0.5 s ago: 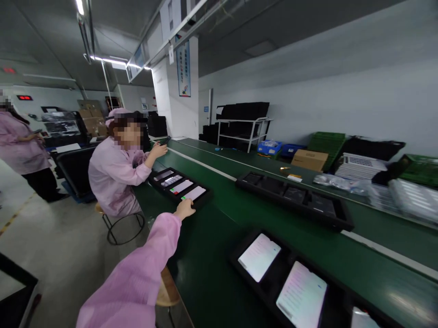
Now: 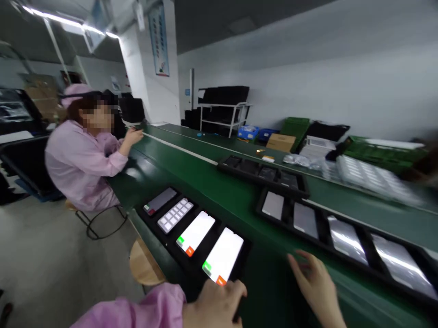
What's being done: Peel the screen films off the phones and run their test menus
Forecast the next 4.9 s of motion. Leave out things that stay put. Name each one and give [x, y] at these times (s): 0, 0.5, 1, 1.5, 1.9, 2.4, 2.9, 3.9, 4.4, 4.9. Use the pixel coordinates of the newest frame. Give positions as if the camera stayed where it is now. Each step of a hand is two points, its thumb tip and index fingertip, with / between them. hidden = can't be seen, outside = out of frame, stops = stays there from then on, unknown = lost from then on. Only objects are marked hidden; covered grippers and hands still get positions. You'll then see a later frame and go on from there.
black foam tray of four phones: [188, 228] [278, 324] outside stops
left hand: [235, 321]/[240, 293] outside [250, 226]/[249, 224] [248, 229]/[243, 235] stops
right hand: [293, 255]/[292, 253] outside [281, 270]/[278, 260] [301, 289]/[296, 280] [305, 296]/[298, 289] outside outside [276, 275]/[269, 274] [283, 270]/[276, 265] outside/[275, 317]

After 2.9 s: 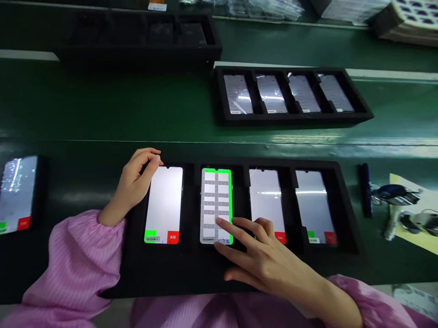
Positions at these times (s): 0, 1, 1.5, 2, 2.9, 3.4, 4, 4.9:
right hand: [225, 271]/[218, 244] [207, 190]/[202, 187] [212, 177]/[206, 171] [226, 239]/[217, 221] [236, 251]/[226, 230] [215, 245]/[208, 222] [241, 220]/[235, 206] [220, 209]/[213, 196]

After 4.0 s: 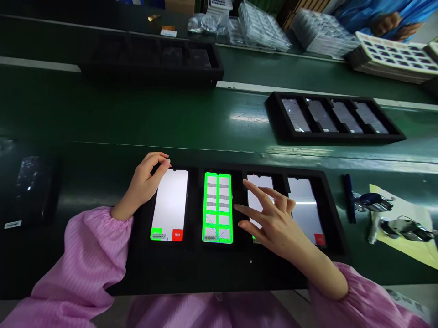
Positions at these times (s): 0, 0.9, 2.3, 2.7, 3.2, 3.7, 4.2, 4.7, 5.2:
smartphone with white test screen: [29, 191] [29, 191] [34, 187] [114, 197] [115, 201] [124, 199] [115, 205] stops
clear screen film with label: [29, 191] [29, 191] [34, 187] [114, 197] [115, 201] [124, 199] [115, 205] stops
left hand: [167, 162]/[169, 168] [167, 161]/[168, 168] [60, 193]/[26, 176] [130, 207]/[87, 183] [127, 217]/[79, 190] [134, 215]/[91, 190] [109, 251]/[98, 236] [149, 239]/[152, 226] unknown
right hand: [241, 220]/[234, 208] [221, 209]/[215, 198] [228, 244]/[219, 229] [228, 240]/[219, 221] [232, 249]/[223, 240] [229, 249]/[223, 233] [234, 253]/[245, 248] [206, 271]/[226, 257] outside

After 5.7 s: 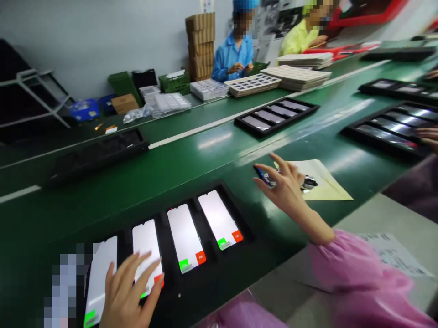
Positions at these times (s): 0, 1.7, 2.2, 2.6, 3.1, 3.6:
clear screen film with label: [220, 220] [203, 232] [212, 193] [214, 192] [216, 216] [216, 216]
clear screen film with label: [186, 238] [186, 238] [186, 238] [186, 238] [186, 238] [162, 258]
left hand: [159, 266]/[164, 252] [184, 226]/[196, 227] [168, 218]/[169, 218] [173, 220]/[173, 223] [198, 307]/[207, 302] [140, 258]/[151, 262]
right hand: [252, 177]/[250, 169] [243, 233]/[237, 238] [216, 188]/[217, 189] [217, 186]/[222, 187] [225, 214]/[224, 215] [205, 264]/[201, 273]

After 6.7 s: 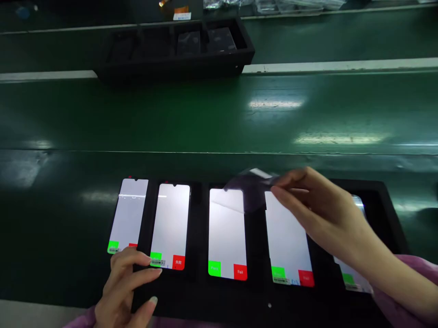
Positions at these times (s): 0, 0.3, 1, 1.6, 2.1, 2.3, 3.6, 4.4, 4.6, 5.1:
clear screen film with label: [246, 190] [261, 186] [267, 196] [264, 201] [242, 231] [234, 239] [235, 230] stops
clear screen film with label: [170, 226] [170, 226] [170, 226] [170, 226] [170, 226] [170, 226] [149, 243] [178, 236] [179, 231] [179, 231]
clear screen film with label: [128, 216] [128, 216] [128, 216] [128, 216] [128, 216] [128, 216] [128, 216] [128, 216] [128, 216] outside
right hand: [269, 191]/[275, 193] [292, 190]/[300, 195] [302, 209]/[312, 214] [297, 216]/[306, 219] [271, 242]/[271, 241] [260, 257]/[258, 265] [187, 285]/[187, 290] [194, 251]/[188, 250] [238, 288]/[217, 270] outside/[138, 324]

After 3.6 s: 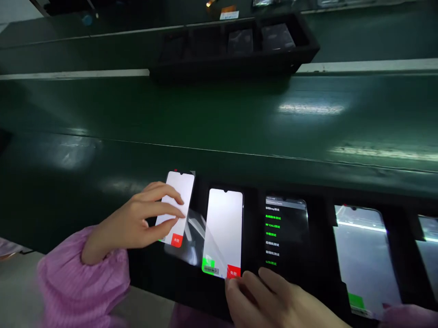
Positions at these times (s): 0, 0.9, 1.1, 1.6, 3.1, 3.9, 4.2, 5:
clear screen film with label: [195, 239] [223, 236] [223, 232] stops
clear screen film with label: [174, 208] [174, 208] [174, 208] [127, 321] [157, 206] [159, 206] stops
left hand: [173, 210]/[183, 214] [170, 194]/[173, 194] [159, 222]/[167, 224] [98, 297]/[108, 309] [140, 218]/[136, 217] [132, 222]/[130, 226] [134, 222]/[131, 225] [137, 221]/[132, 224]
right hand: [239, 291]/[236, 295] [256, 258]/[244, 255] [306, 309]/[276, 283] outside/[188, 318] [220, 194]/[221, 190] [226, 193]/[229, 192] [233, 193]/[235, 195] [253, 191]/[245, 196]

